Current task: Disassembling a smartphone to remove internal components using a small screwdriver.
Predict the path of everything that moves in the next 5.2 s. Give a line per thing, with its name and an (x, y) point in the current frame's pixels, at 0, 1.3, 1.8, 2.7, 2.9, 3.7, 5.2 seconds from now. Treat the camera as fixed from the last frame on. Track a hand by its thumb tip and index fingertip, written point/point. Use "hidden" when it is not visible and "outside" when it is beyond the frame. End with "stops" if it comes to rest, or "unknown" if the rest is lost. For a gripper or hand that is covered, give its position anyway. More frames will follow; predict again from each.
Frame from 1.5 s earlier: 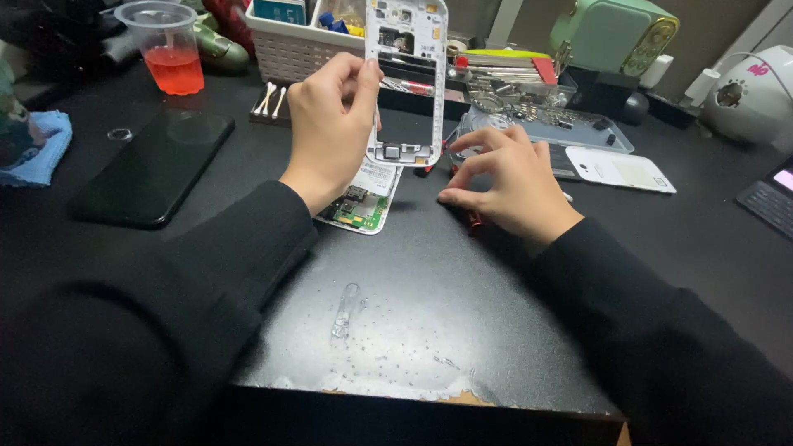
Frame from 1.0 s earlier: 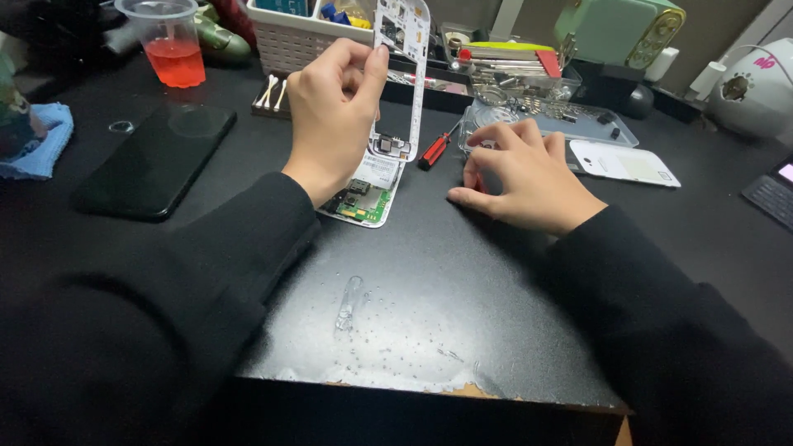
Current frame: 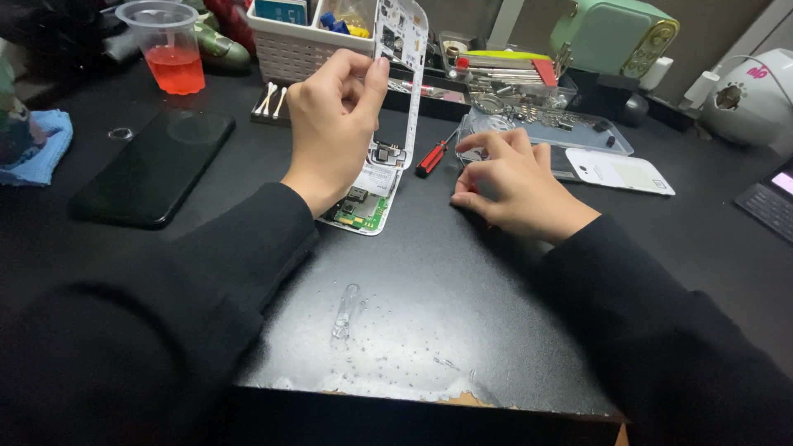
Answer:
white phone midframe: (398, 81) (442, 107) (449, 111) (468, 118) (473, 118) (487, 127) (482, 127)
left hand: (384, 62)/(379, 85) (415, 84)/(423, 111) (426, 96)/(431, 117) (451, 118)/(446, 129) (456, 120)/(450, 127) (468, 140)/(467, 135) (433, 99)/(442, 129)
right hand: (452, 202)/(469, 208) (511, 111)/(509, 97) (516, 108)/(513, 98) (499, 106)/(507, 103) (505, 105)/(511, 100) (511, 110)/(515, 98) (509, 136)/(504, 135)

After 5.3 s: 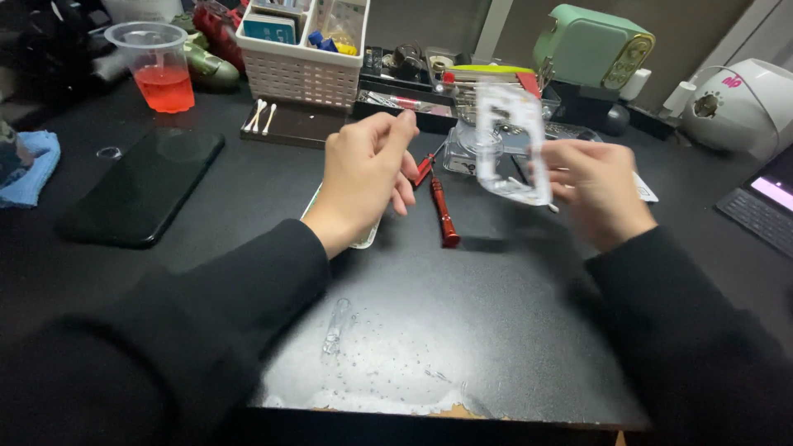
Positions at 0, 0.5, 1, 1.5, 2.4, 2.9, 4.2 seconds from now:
white phone midframe: (512, 145) (657, 194) (644, 199) stops
opened phone with green circuit board: (317, 204) (317, 204) (357, 210) (368, 212) stops
red metal precision screwdriver: (442, 209) (442, 209) (442, 209) (442, 209) (442, 209) (442, 209) (429, 194)
small screwdriver with red and black handle: (426, 166) (426, 166) (426, 166) (426, 166) (418, 161) (388, 132) (388, 128)
left hand: (411, 114)/(423, 138) (380, 155)/(360, 143) (393, 170)/(331, 141) (347, 156)/(319, 145) (406, 175)/(395, 174) (344, 123)/(353, 119) (375, 207)/(353, 148)
right hand: (536, 149)/(534, 148) (680, 200)/(666, 199) (672, 202)/(667, 198) (463, 196)/(455, 192) (431, 188)/(421, 185) (425, 195)/(417, 189) (441, 202)/(417, 200)

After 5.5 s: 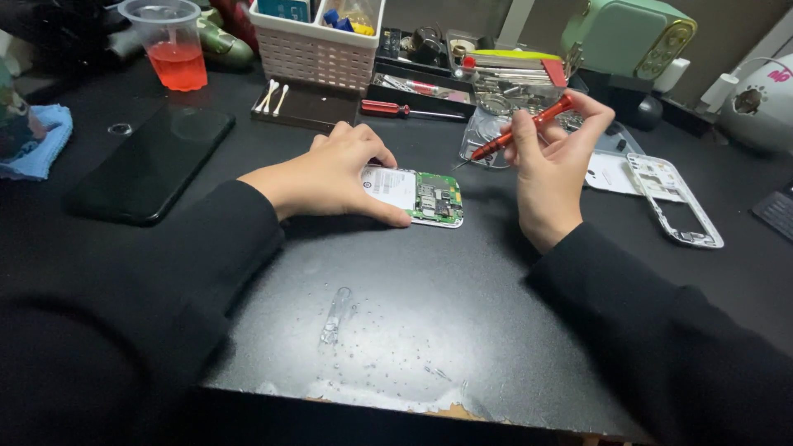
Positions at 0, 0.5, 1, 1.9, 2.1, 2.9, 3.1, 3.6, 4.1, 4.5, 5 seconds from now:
opened phone with green circuit board: (399, 196) (401, 183) (403, 178) (402, 178) (403, 178) (402, 182) stops
red metal precision screwdriver: (515, 131) (529, 124) (533, 123) (535, 125) (533, 128) (510, 142) (510, 146) (505, 147) (493, 150) (469, 163) (451, 156)
left hand: (409, 230)/(391, 170) (407, 227)/(397, 152) (402, 219)/(397, 146) (398, 218)/(398, 147) (398, 218)/(398, 146) (401, 219)/(398, 151) (400, 218)/(397, 150) (399, 218)/(397, 152) (392, 215)/(400, 154) stops
right hand: (518, 111)/(562, 94) (539, 102)/(585, 95) (541, 100)/(589, 95) (547, 99)/(588, 90) (545, 99)/(584, 89) (512, 117)/(549, 94) (515, 116)/(547, 94) (502, 126)/(535, 101) (497, 125)/(534, 109) (471, 138)/(510, 119) (423, 162)/(480, 106)

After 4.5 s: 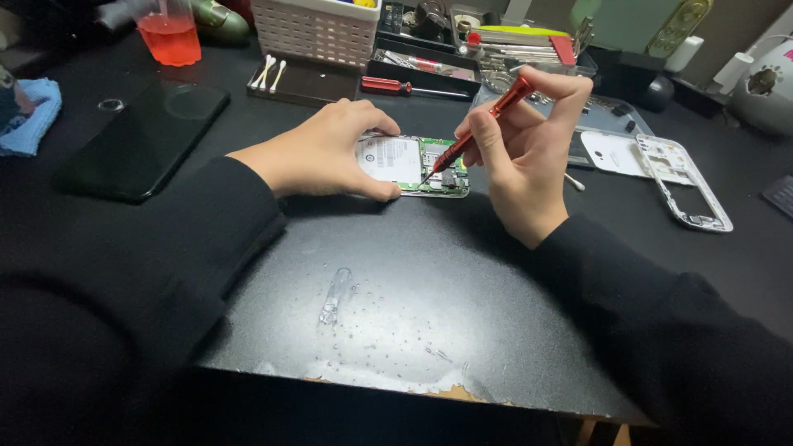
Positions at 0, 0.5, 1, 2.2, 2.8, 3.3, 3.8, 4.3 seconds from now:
red metal precision screwdriver: (475, 133) (454, 128) (454, 113) (457, 115) (469, 107) (443, 180) (418, 185) (507, 108)
right hand: (475, 112)/(518, 90) (425, 137)/(487, 75) (428, 135)/(477, 51) (436, 118)/(481, 47) (468, 104)/(510, 40) (418, 191)/(423, 192) (425, 185)/(429, 180) (510, 64)/(472, 61)

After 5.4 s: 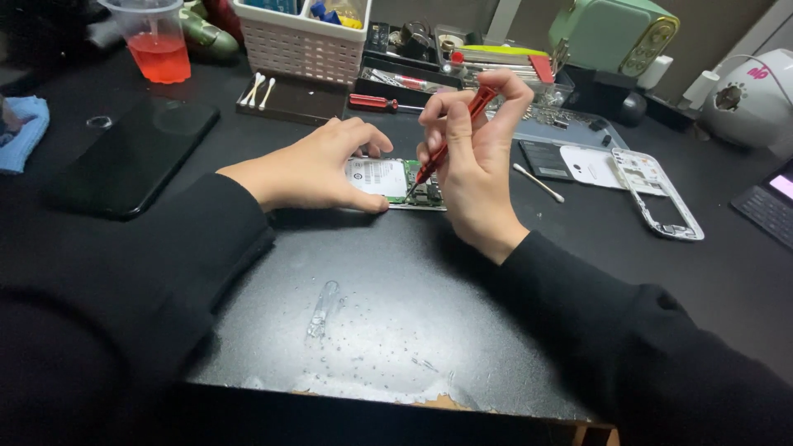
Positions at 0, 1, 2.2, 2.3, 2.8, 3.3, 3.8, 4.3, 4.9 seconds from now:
red metal precision screwdriver: (450, 139) (437, 136) (433, 134) (436, 134) (437, 177) (430, 196) (511, 124) (545, 118) (402, 137)
left hand: (382, 209)/(391, 155) (380, 210)/(390, 157) (380, 209)/(390, 152) (380, 210)/(390, 152) (386, 213)/(384, 147) (370, 210)/(361, 136) (347, 218)/(343, 154) (322, 208)/(349, 160) (320, 206)/(348, 159)
right hand: (451, 101)/(471, 90) (432, 110)/(460, 82) (424, 135)/(444, 68) (430, 129)/(456, 75) (403, 204)/(400, 184) (421, 209)/(413, 206) (493, 125)/(495, 126) (581, 84)/(560, 61) (415, 103)/(431, 102)

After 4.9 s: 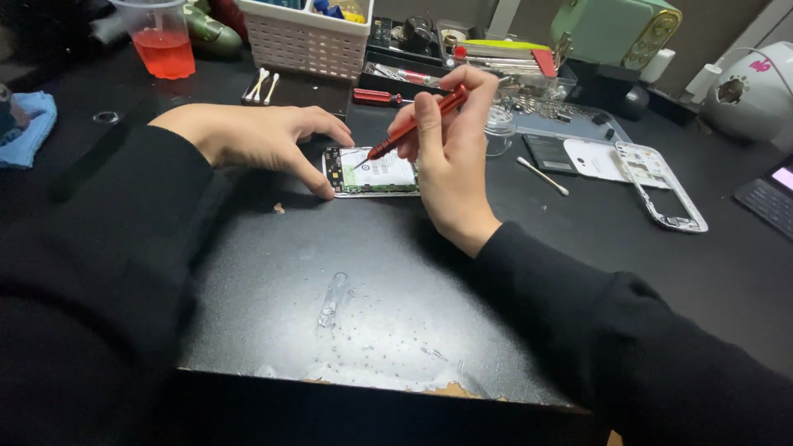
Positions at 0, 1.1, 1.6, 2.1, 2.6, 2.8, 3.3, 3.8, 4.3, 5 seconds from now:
opened phone with green circuit board: (388, 172) (371, 176) (375, 176) (374, 176) (374, 173) (374, 173) (376, 177) stops
red metal precision screwdriver: (410, 128) (357, 116) (355, 118) (362, 117) (362, 114) (365, 113) (368, 121) (366, 123) (364, 122) (359, 120)
right hand: (424, 93)/(439, 92) (325, 105)/(371, 60) (329, 126)/(364, 53) (340, 119)/(373, 52) (346, 112)/(371, 52) (351, 110)/(377, 48) (346, 125)/(385, 56) (351, 121)/(382, 58) (352, 117)/(378, 51) (356, 121)/(369, 44)

